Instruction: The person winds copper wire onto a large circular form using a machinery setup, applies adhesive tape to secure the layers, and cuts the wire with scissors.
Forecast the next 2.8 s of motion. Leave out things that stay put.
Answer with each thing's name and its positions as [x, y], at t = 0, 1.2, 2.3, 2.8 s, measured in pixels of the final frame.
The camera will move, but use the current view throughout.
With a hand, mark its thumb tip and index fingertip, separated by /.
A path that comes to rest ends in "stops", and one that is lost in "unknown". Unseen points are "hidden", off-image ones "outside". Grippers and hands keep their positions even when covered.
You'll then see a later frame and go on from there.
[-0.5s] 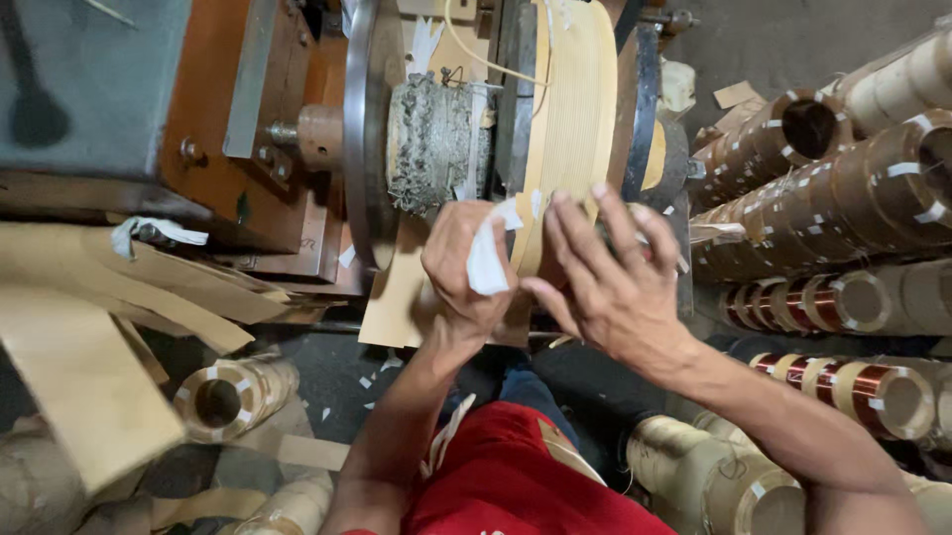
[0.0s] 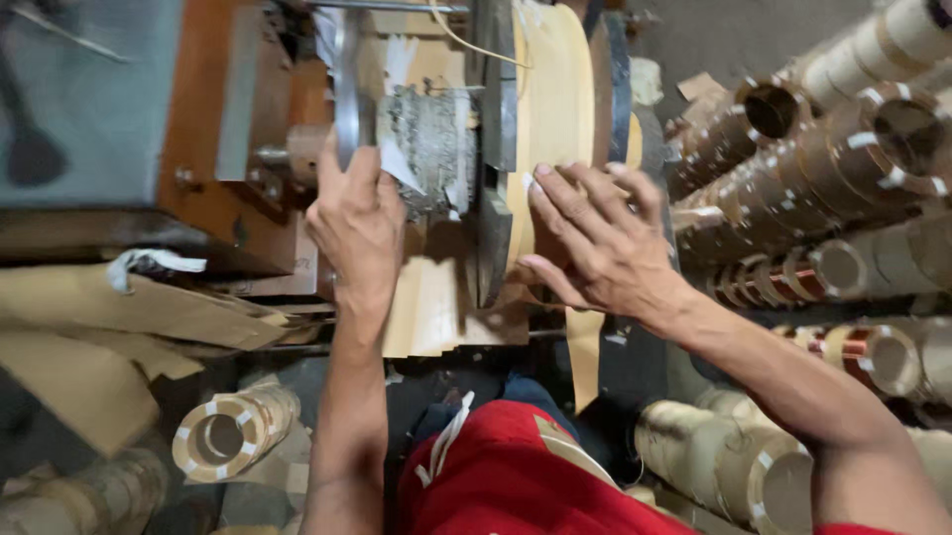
white tape strips: [397, 163] [394, 202] [396, 196] [401, 202]
round metal handwheel disc: [350, 92] [349, 113] [345, 109] [355, 111]
left hand: [375, 167]/[385, 158] [365, 195]/[373, 177] [371, 205]/[373, 205] [377, 200]/[379, 202]
right hand: [530, 260]/[550, 189] [502, 197]/[559, 111] [491, 325]/[564, 198] [518, 309]/[562, 198]

